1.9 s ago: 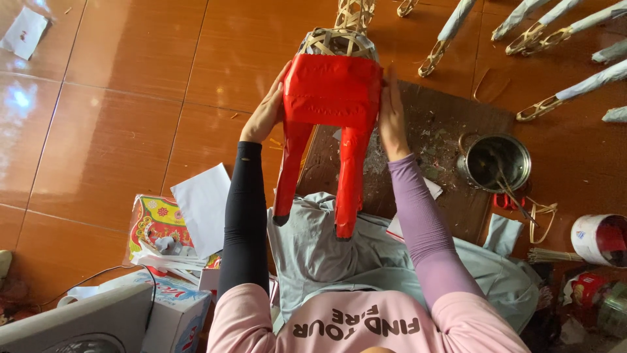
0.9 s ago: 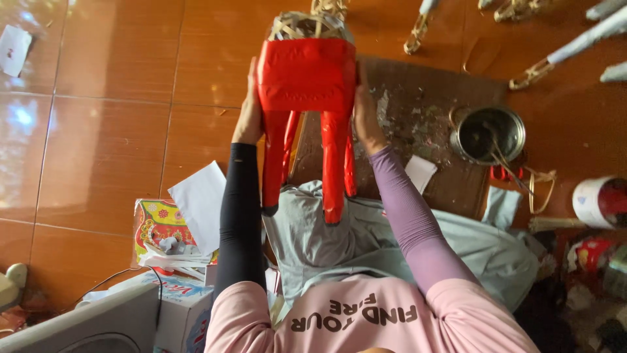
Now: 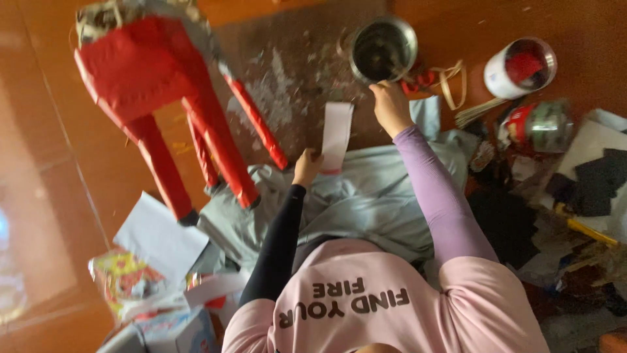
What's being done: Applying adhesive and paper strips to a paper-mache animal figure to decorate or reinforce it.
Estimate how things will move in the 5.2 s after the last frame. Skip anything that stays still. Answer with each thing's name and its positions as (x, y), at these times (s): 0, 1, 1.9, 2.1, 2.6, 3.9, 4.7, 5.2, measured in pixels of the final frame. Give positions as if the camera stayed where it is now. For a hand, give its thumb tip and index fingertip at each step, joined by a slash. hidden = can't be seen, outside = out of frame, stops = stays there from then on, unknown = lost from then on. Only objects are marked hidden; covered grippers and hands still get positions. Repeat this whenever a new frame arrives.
red paper strip with white back: (336, 135) (315, 126) (305, 132) (305, 132) (307, 131) (301, 125) (213, 87) (143, 27)
thin wooden glue stick: (390, 75) (371, 88) (312, 134) (292, 120) (324, 162) (388, 65) stops
left hand: (322, 156)/(315, 149) (311, 145)/(306, 150) (311, 150)/(307, 138) (313, 154)/(315, 146) (311, 151)/(320, 147) (288, 129)/(298, 118) (178, 159)/(174, 148) (82, 59)/(42, 26)
right hand: (375, 94)/(371, 92) (375, 114)/(371, 121) (340, 142)/(328, 137) (319, 131)/(309, 123) (357, 177)/(344, 169) (322, 139)/(314, 137) (260, 15)/(253, 12) outside/(210, 13)

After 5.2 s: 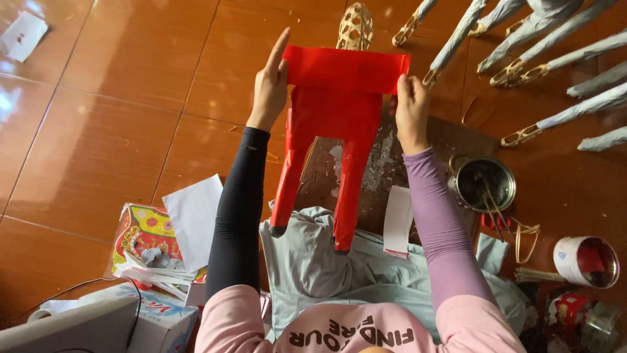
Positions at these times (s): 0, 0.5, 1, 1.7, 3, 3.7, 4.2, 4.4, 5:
red paper-covered bamboo animal figure: (335, 106) (338, 97) (318, 104) (284, 156) (344, 110) (392, 105) (402, 99) (397, 114) (497, 115)
red paper strip with white back: (345, 70) (342, 65) (326, 74) (315, 109) hidden hidden hidden hidden hidden
left hand: (286, 63)/(284, 31) (291, 70)/(298, 51) (283, 79)/(294, 69) (267, 117)/(282, 105) (315, 188)/(309, 153) (325, 162)/(323, 146) (328, 154)/(330, 143) (327, 160)/(324, 146) (362, 226)/(363, 221)
right hand: (403, 76)/(396, 89) (391, 77)/(396, 56) (377, 92)/(374, 78) (346, 123)/(325, 110) (355, 196)/(352, 173) (372, 174)/(374, 166) (364, 178)/(365, 173) (361, 178)/(365, 170) (367, 241)/(366, 232)

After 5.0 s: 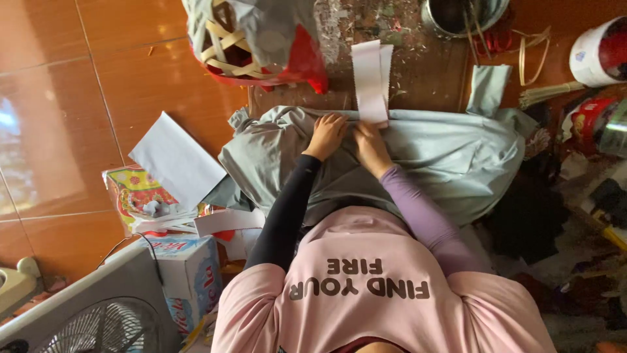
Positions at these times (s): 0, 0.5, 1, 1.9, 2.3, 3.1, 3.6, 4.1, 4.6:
thin wooden glue stick: (470, 37) (470, 37) (470, 37) (433, 35) (455, 26) (430, 55) (415, 56) (399, 73) (396, 77)
red paper strip with white back: (368, 81) (355, 85) (366, 90) (358, 77) (356, 76) (367, 82) (368, 76) (359, 78) (364, 79)
left hand: (347, 124)/(347, 116) (349, 114)/(347, 107) (344, 106)/(342, 100) (343, 102)/(340, 97) (341, 97)/(338, 93) (345, 102)/(346, 100) (350, 103)/(357, 98) (354, 108)/(356, 100) (363, 104)/(366, 99)
right hand: (355, 138)/(352, 129) (378, 125)/(370, 117) (398, 78)/(399, 82) (433, 67)/(428, 59) (445, 61)/(439, 63) (430, 94)/(424, 82) (412, 98)/(408, 101) (400, 107)/(399, 108) (410, 112)/(409, 94)

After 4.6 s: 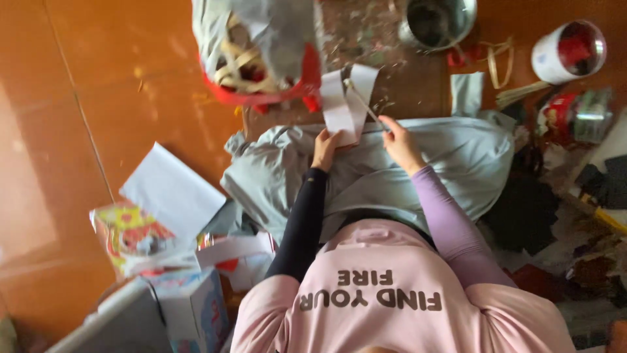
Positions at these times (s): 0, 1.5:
thin wooden glue stick: (364, 104) (350, 117)
left hand: (340, 130)/(342, 126) (328, 133)/(332, 133)
right hand: (383, 133)/(379, 117) (368, 139)/(351, 127)

